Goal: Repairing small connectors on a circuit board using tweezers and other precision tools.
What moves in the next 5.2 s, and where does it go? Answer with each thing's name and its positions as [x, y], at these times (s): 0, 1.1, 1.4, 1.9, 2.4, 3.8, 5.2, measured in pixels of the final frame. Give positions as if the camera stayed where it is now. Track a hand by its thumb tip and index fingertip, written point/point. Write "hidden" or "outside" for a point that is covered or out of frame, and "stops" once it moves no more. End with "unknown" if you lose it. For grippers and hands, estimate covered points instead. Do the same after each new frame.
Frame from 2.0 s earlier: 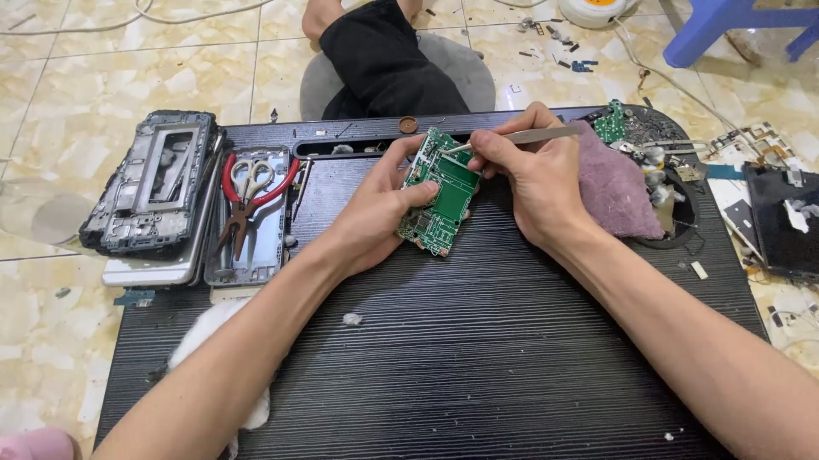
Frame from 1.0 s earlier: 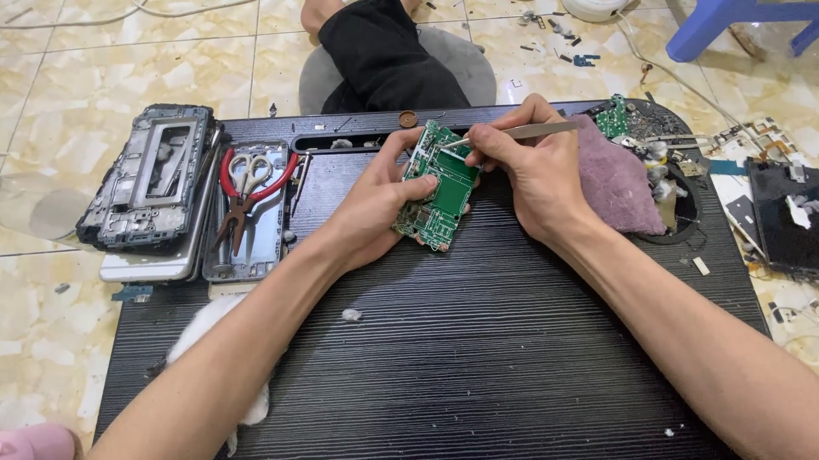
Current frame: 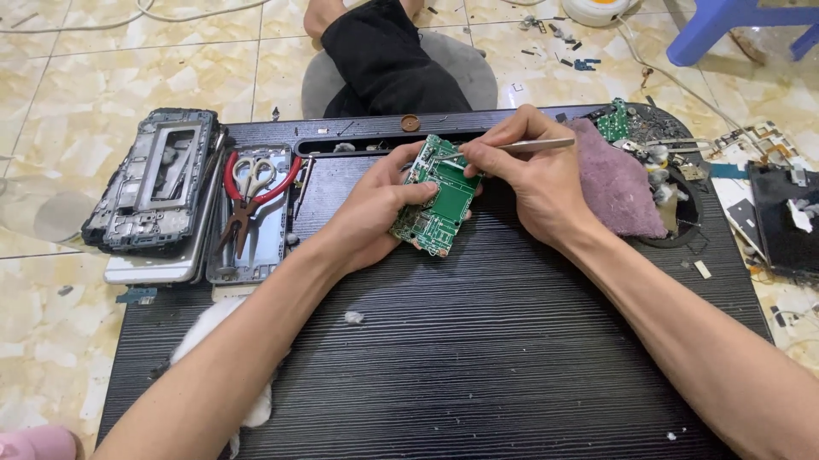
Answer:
metal tweezers: [509, 148] [510, 142] [510, 137] [502, 154] [508, 146] [510, 141] [521, 131]
left hand: [439, 188]/[441, 145] [436, 182]/[437, 139] [437, 184]/[438, 135] [432, 183]/[434, 143] [436, 186]/[437, 143] [428, 176]/[418, 128] [430, 179]/[424, 133]
right hand: [461, 148]/[486, 146] [466, 137]/[489, 138] [474, 131]/[493, 131] [453, 156]/[477, 152] [458, 145]/[484, 147] [465, 134]/[487, 133] [480, 120]/[495, 115]

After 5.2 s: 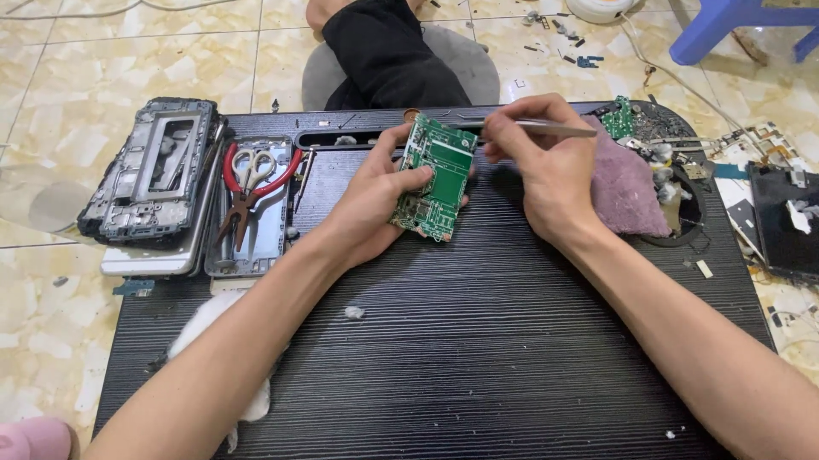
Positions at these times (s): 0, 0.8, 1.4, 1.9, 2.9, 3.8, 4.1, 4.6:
green circuit board: [434, 178] [432, 182] [432, 184] [432, 183] [444, 192] [436, 189] [440, 189] [434, 187]
metal tweezers: [527, 126] [497, 145] [505, 149] [500, 150] [509, 122] [511, 135] [515, 131] [500, 145]
left hand: [434, 174]/[428, 127] [438, 173]/[446, 135] [438, 179]/[449, 137] [439, 171]/[450, 134] [450, 187]/[464, 127] [439, 178]/[454, 136] [443, 179]/[461, 130] [435, 178]/[447, 135]
right hand: [485, 115]/[500, 110] [457, 160]/[476, 143] [464, 158]/[480, 145] [462, 158]/[480, 144] [474, 123]/[489, 124] [468, 135]/[490, 134] [473, 127]/[490, 128] [448, 150]/[467, 145]

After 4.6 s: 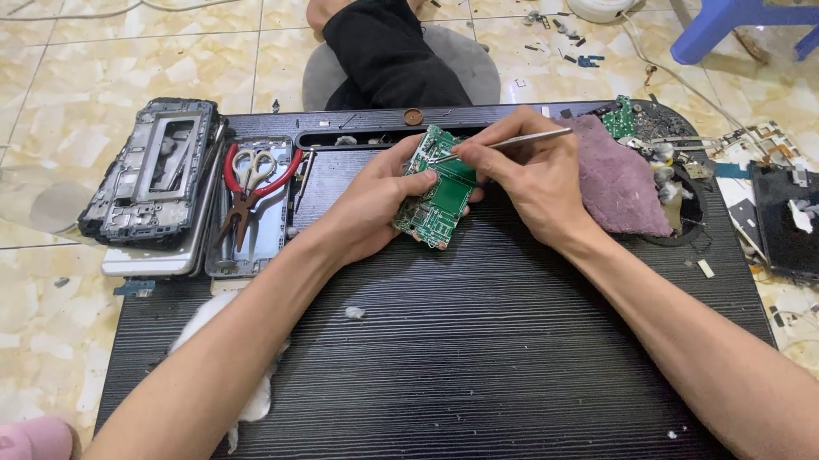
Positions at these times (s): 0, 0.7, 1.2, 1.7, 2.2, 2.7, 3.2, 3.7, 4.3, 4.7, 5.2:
metal tweezers: [502, 144] [497, 157] [514, 131] [490, 169] [510, 138] [490, 174] [516, 139] [507, 147] [491, 166] [509, 144] [509, 140]
right hand: [449, 150]/[469, 145] [447, 163]/[464, 156] [478, 125]/[490, 130] [441, 169]/[453, 169] [467, 131]/[484, 138] [447, 175]/[463, 169] [471, 135]/[490, 135] [462, 139]/[479, 143] [446, 161]/[467, 165] [471, 135]/[488, 138] [466, 131]/[485, 133]

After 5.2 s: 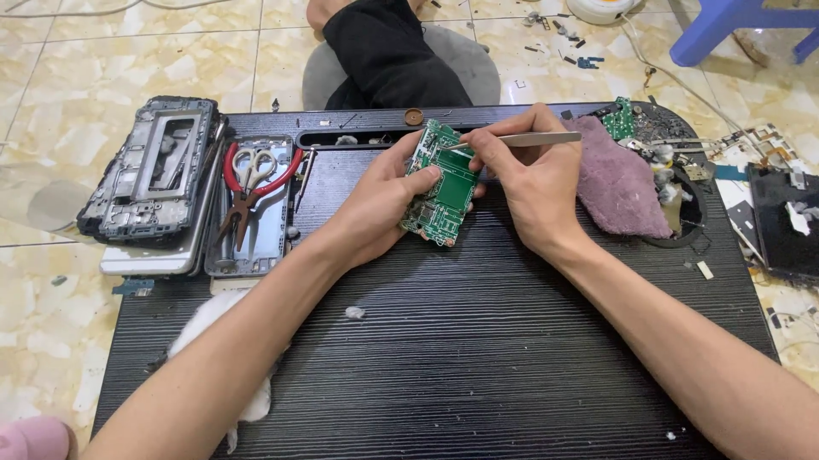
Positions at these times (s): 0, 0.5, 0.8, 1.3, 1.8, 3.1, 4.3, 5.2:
metal tweezers: [511, 141] [496, 163] [515, 139] [502, 154] [498, 159] [510, 149] [514, 140] [502, 166]
right hand: [468, 132]/[486, 133] [450, 162]/[472, 162] [478, 124]/[493, 132] [451, 151]/[472, 155] [449, 154]/[470, 159] [466, 134]/[479, 144] [474, 131]/[493, 135] [454, 166]/[480, 163]

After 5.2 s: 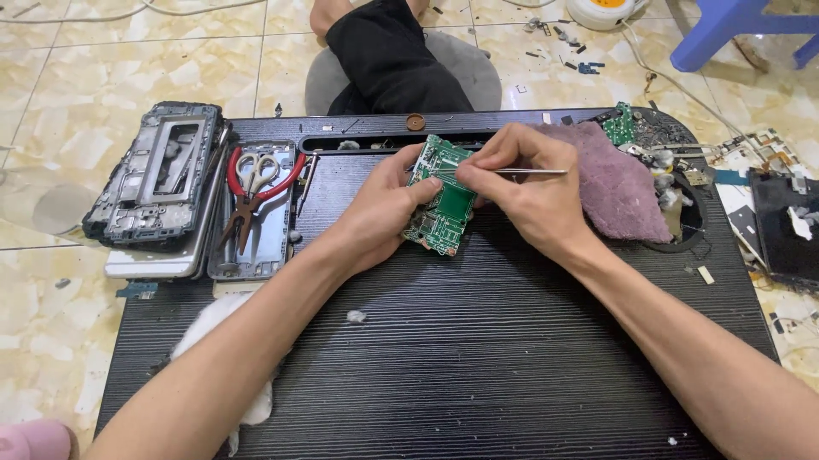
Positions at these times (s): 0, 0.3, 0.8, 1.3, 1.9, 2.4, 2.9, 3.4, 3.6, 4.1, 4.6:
metal tweezers: [502, 171] [513, 144] [514, 149] [516, 153] [528, 144] [499, 163] stops
left hand: [442, 179]/[444, 141] [449, 180]/[454, 136] [450, 181]/[457, 137] [447, 178]/[453, 136] [444, 174]/[448, 130] [436, 166]/[441, 126] [438, 170]/[436, 123] [439, 169]/[439, 122] [440, 169]/[445, 124] [439, 171]/[446, 129] [440, 175]/[446, 131]
right hand: [454, 171]/[480, 168] [475, 139]/[495, 142] [477, 140]/[498, 147] [475, 144]/[498, 149] [483, 130]/[508, 129] [457, 160]/[479, 152] [460, 155]/[476, 151] [458, 155]/[474, 153] [455, 161]/[473, 157] [456, 162]/[471, 160] [458, 156]/[473, 153]

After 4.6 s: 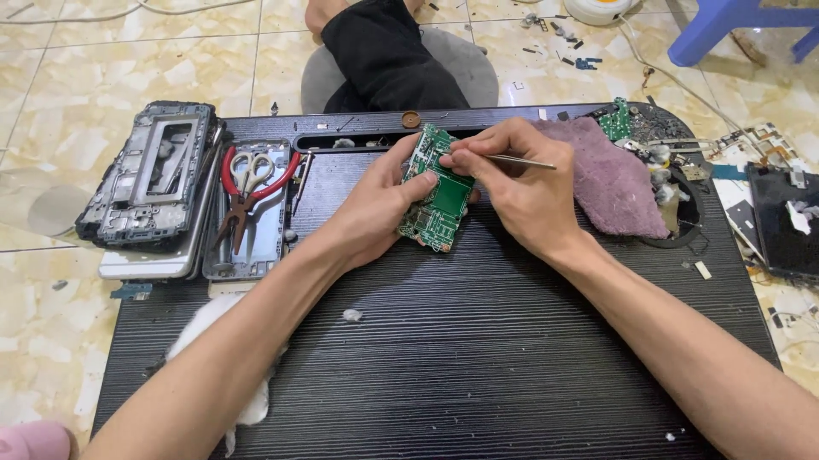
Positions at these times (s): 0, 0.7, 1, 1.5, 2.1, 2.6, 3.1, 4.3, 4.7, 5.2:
metal tweezers: [496, 157] [496, 160] [496, 164] [490, 170] [498, 160] [504, 150] [499, 160] [487, 177] [493, 168] [497, 170]
right hand: [452, 153]/[467, 150] [452, 157]/[470, 150] [456, 161]/[461, 150] [451, 162]/[453, 157] [450, 157]/[463, 152] [460, 147]/[472, 144] [453, 154]/[464, 147] [439, 172]/[446, 165] [445, 163]/[454, 155] [444, 164]/[454, 159]

